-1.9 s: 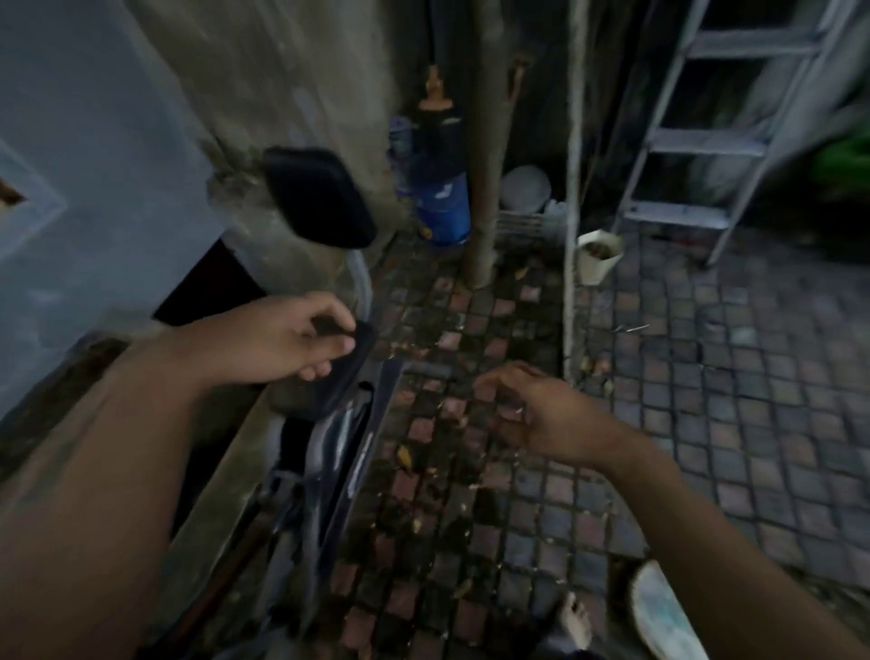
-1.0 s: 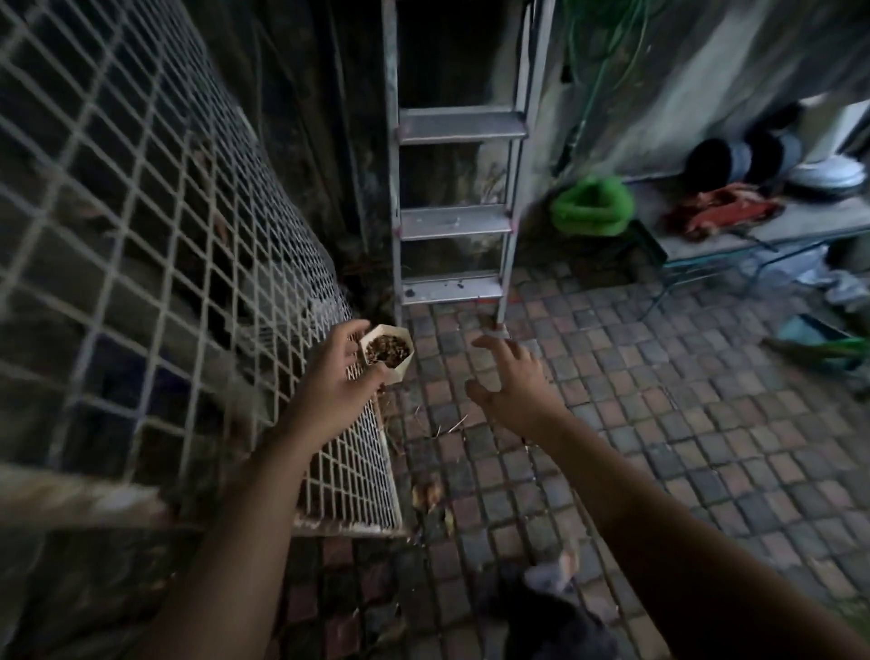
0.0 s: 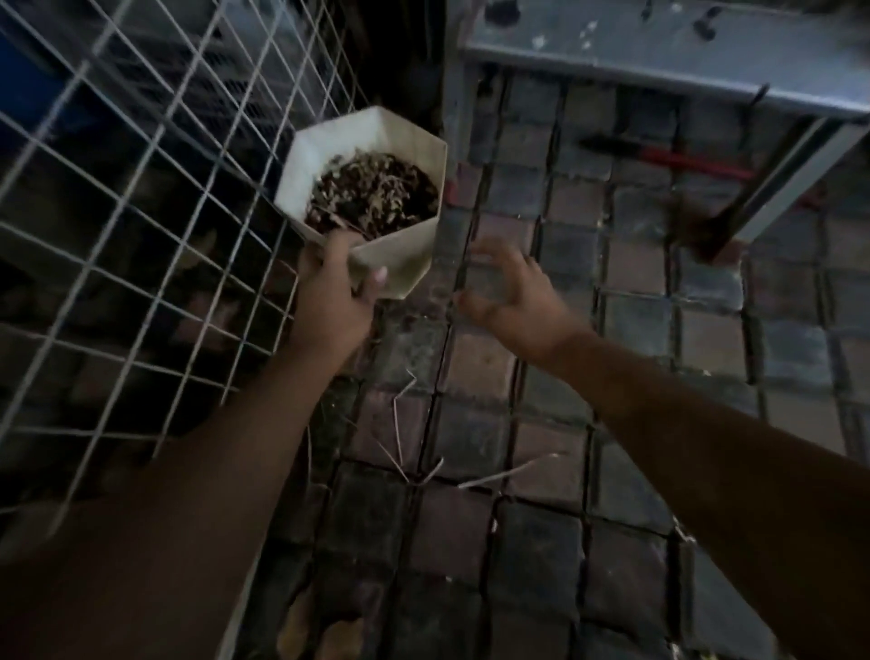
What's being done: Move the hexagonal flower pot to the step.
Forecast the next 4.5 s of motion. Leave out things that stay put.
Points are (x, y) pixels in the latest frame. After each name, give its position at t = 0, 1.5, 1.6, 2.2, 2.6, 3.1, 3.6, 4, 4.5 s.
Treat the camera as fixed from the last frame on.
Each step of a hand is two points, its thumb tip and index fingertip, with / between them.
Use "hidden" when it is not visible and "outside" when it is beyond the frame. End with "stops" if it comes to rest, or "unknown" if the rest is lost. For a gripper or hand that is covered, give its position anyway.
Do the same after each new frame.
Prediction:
cream hexagonal flower pot: (370, 201) (386, 274) (384, 277) (380, 272) (382, 278) (381, 110) hidden hidden hidden
left hand: (380, 265)/(357, 251) (410, 347)/(357, 332) (386, 355)/(345, 332) (390, 347)/(324, 285) (417, 369)/(338, 293) (437, 221)/(284, 110) unknown
right hand: (457, 294)/(474, 244) (425, 334)/(452, 264) (417, 338)/(441, 273) (409, 345)/(427, 279) (418, 347)/(429, 285) (433, 199)/(474, 105) unknown

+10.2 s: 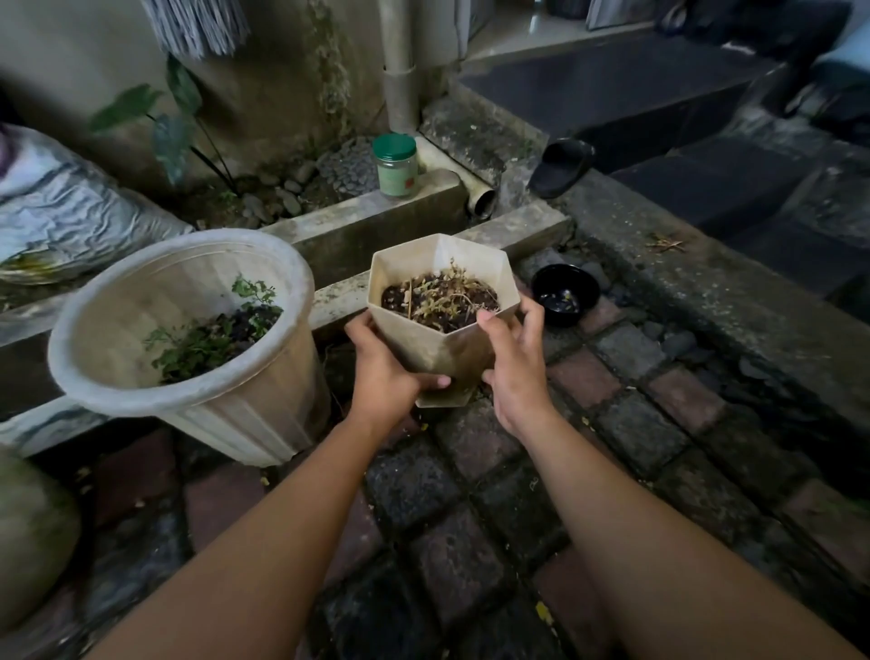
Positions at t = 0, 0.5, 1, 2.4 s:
cream hexagonal flower pot: (442, 314) (440, 306) (417, 291) (411, 277)
left hand: (452, 377)/(379, 317) (419, 372)/(379, 276) (418, 339)/(373, 304) (415, 323)/(381, 299)
right hand: (480, 311)/(497, 295) (474, 322)/(495, 291) (471, 283)/(476, 249) (456, 276)/(452, 253)

